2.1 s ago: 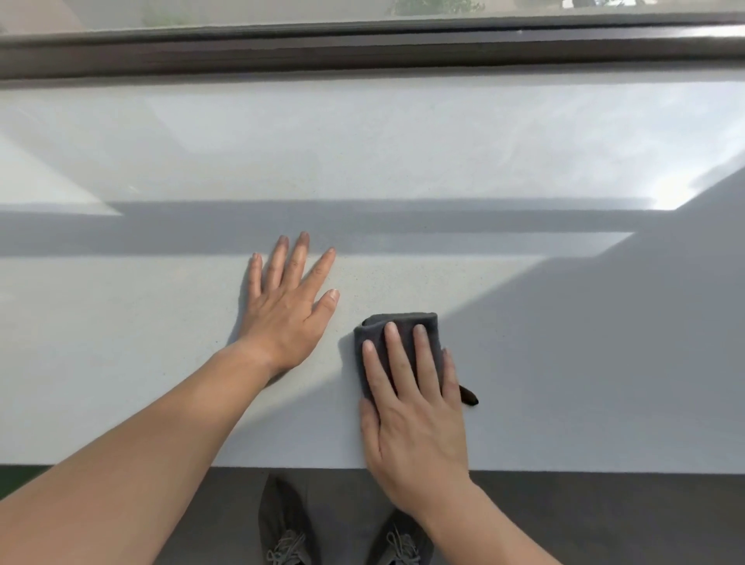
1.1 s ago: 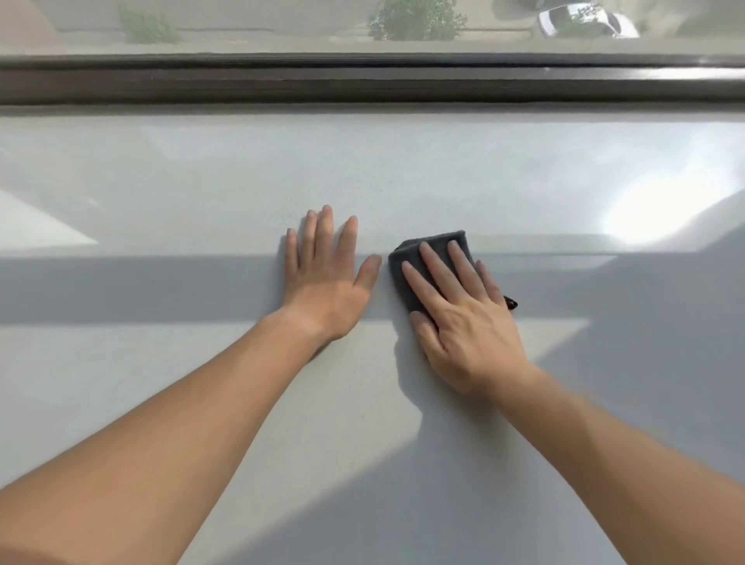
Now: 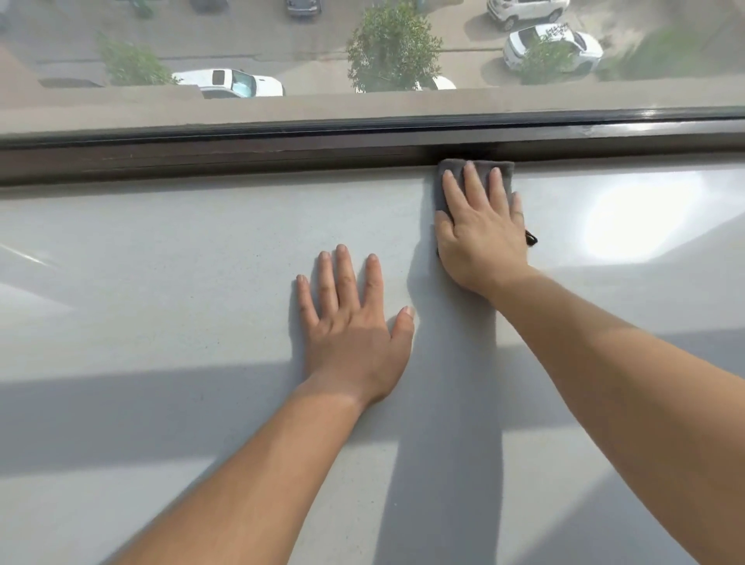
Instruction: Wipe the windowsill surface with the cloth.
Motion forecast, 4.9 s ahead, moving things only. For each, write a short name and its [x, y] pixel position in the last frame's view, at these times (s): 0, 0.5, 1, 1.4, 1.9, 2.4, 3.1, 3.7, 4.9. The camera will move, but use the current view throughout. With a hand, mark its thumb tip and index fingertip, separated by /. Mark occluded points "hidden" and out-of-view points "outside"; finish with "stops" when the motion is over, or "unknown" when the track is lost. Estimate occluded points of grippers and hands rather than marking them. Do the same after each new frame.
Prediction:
dark gray folded cloth: [475, 193] [526, 196] [573, 203] [613, 207] [608, 293] [608, 376] [737, 435] outside outside
left hand: [401, 303]/[367, 248] [407, 307]/[370, 251] [519, 323]/[474, 264] [521, 320]/[472, 264] [514, 325]/[474, 265] [517, 350]/[482, 301] [538, 478]/[506, 405] [545, 492]/[524, 414] [687, 453]/[655, 389]
right hand: [445, 213]/[451, 172] [489, 215]/[497, 174] [546, 226]/[546, 181] [579, 233]/[582, 188] [592, 336]/[576, 283] [596, 429]/[577, 365] [701, 472]/[694, 403] outside outside

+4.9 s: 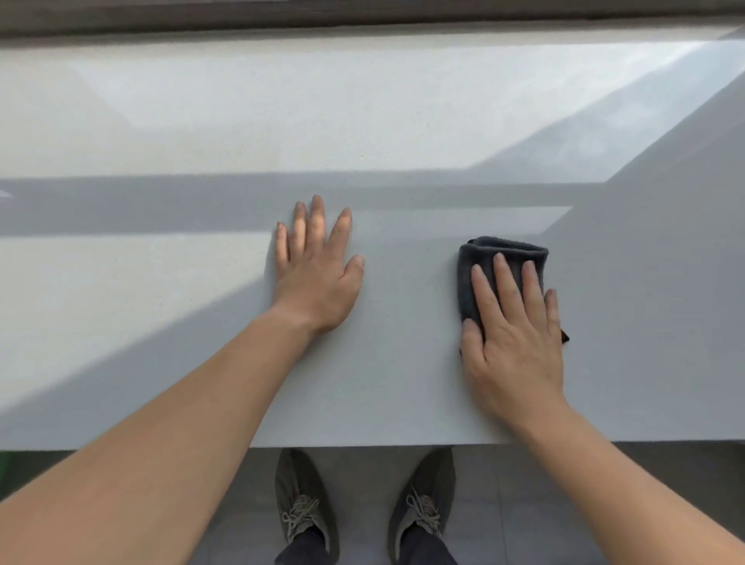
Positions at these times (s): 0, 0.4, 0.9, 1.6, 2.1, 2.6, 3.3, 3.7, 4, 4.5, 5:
dark gray folded cloth: [502, 287] [482, 220] [494, 138] [420, 96] [435, 34] [511, 31] [487, 74] [519, 91] [576, 73] [597, 121] [584, 183]
left hand: [355, 254]/[342, 206] [354, 252]/[344, 205] [359, 242]/[343, 203] [349, 137]/[330, 92] [350, 134]/[329, 88] [349, 131]/[329, 83] [443, 153]/[411, 117] [444, 156]/[416, 116] [441, 160]/[415, 118] [437, 163]/[415, 121] [455, 251]/[422, 209]
right hand: [472, 324]/[481, 271] [452, 250]/[460, 204] [462, 163]/[476, 120] [409, 129]/[403, 95] [415, 63]/[415, 26] [485, 55]/[494, 20] [474, 110]/[465, 76] [501, 127]/[496, 90] [552, 103]/[554, 66] [569, 150]/[577, 106] [548, 218]/[557, 171]

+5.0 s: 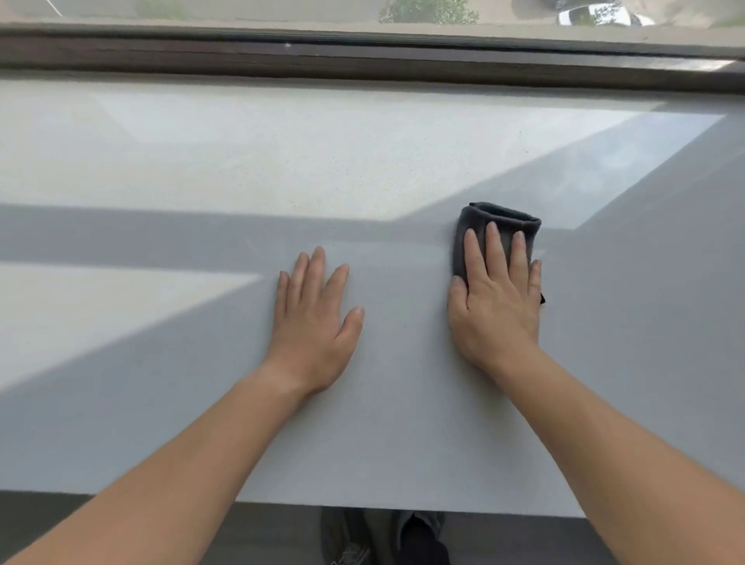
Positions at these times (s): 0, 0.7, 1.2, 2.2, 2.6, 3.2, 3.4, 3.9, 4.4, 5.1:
dark gray folded cloth: [495, 246] [412, 403] [450, 423] [550, 344] [578, 242] [529, 178] [579, 128] [575, 112] [578, 104] [604, 122]
left hand: [356, 308]/[339, 260] [359, 311]/[339, 260] [357, 312]/[338, 262] [451, 257]/[430, 213] [459, 237]/[443, 195] [461, 225]/[443, 181] [462, 224]/[443, 181] [460, 186]/[438, 138] [460, 185]/[438, 139] [470, 183]/[453, 135]
right hand: [460, 278]/[473, 232] [396, 461]/[392, 400] [443, 478]/[437, 414] [523, 374]/[528, 321] [544, 263]/[554, 220] [517, 209]/[507, 172] [550, 142]/[560, 109] [542, 125]/[555, 93] [543, 119]/[557, 87] [591, 140]/[591, 106]

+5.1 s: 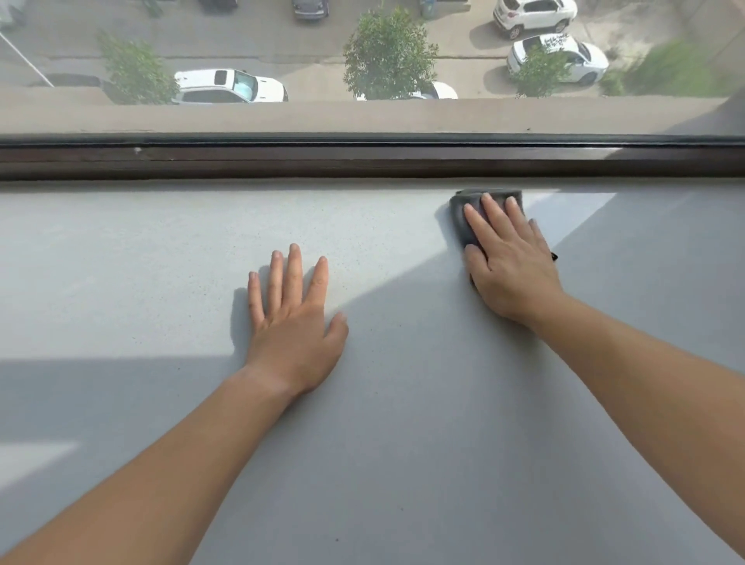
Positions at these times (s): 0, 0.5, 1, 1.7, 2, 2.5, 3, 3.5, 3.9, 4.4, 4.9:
dark gray folded cloth: [489, 224] [536, 253] [545, 287] [491, 479] [569, 505] outside [646, 560] [590, 352] [615, 227] [608, 223] [627, 278]
left hand: [338, 308]/[319, 252] [411, 384]/[369, 319] [406, 386]/[372, 321] [407, 492]/[387, 410] [410, 536]/[385, 433] [411, 522]/[384, 434] [457, 504]/[435, 418] [508, 395]/[484, 335] [540, 320]/[506, 270] [570, 318]/[517, 263] [561, 321]/[518, 266]
right hand: [476, 244]/[475, 205] [512, 276]/[513, 234] [521, 313]/[519, 267] [478, 542]/[464, 469] [534, 552]/[541, 473] outside/[555, 550] outside/[618, 522] [571, 388]/[566, 332] [585, 246]/[590, 206] [592, 249]/[589, 207] [616, 316]/[600, 268]

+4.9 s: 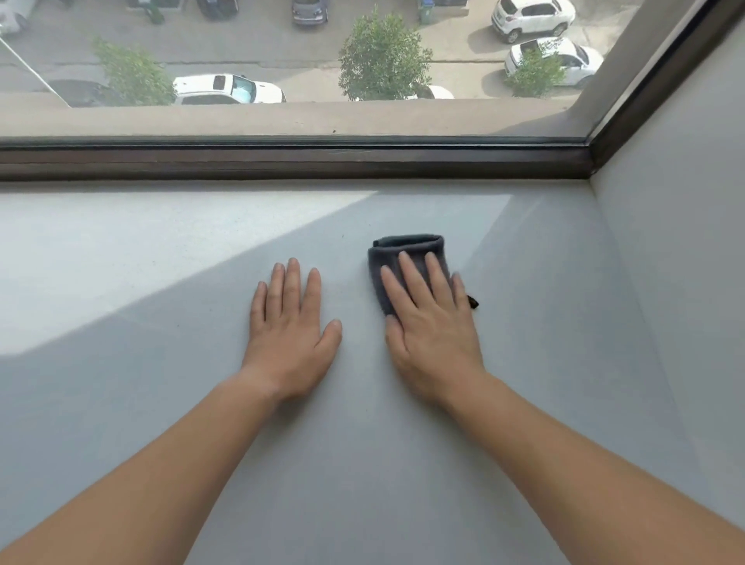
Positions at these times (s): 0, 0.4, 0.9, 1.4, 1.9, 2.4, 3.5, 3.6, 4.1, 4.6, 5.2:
dark gray folded cloth: [411, 276] [425, 321] [413, 475] outside outside outside [541, 378] [539, 362] [570, 259] [536, 200] [666, 446]
left hand: [333, 319]/[309, 264] [329, 327]/[314, 271] [341, 478]/[335, 401] [351, 533]/[358, 447] outside/[366, 484] [457, 530]/[440, 452] [453, 362]/[429, 303] [445, 331]/[417, 273] [445, 320]/[417, 264] [442, 319]/[413, 262] [455, 408]/[445, 350]
right hand: [395, 315]/[391, 266] [404, 365]/[405, 313] [398, 546]/[389, 470] outside outside outside [514, 421]/[515, 364] [525, 406]/[517, 353] [546, 282]/[550, 243] [517, 219]/[523, 185] [636, 479]/[653, 423]

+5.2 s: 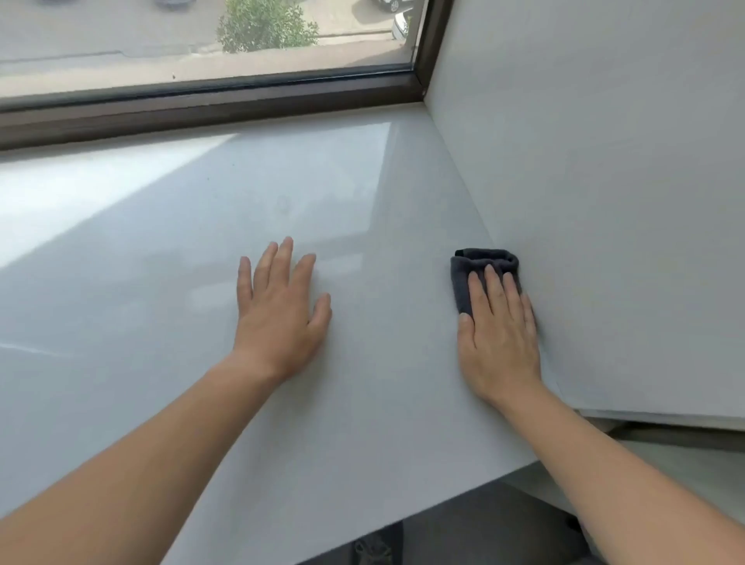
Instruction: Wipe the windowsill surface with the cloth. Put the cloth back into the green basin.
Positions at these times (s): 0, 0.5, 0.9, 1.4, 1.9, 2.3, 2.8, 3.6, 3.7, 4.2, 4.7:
dark gray folded cloth: [487, 287] [476, 445] [333, 525] [336, 524] outside outside hidden hidden hidden hidden hidden
left hand: [322, 294]/[310, 253] [281, 503]/[275, 440] [236, 558]/[236, 498] [307, 505]/[279, 481] [262, 510]/[236, 498] outside unknown
right hand: [469, 315]/[480, 275] [450, 483]/[461, 423] [341, 550]/[347, 479] [339, 491]/[363, 467] [314, 520]/[323, 493] outside unknown

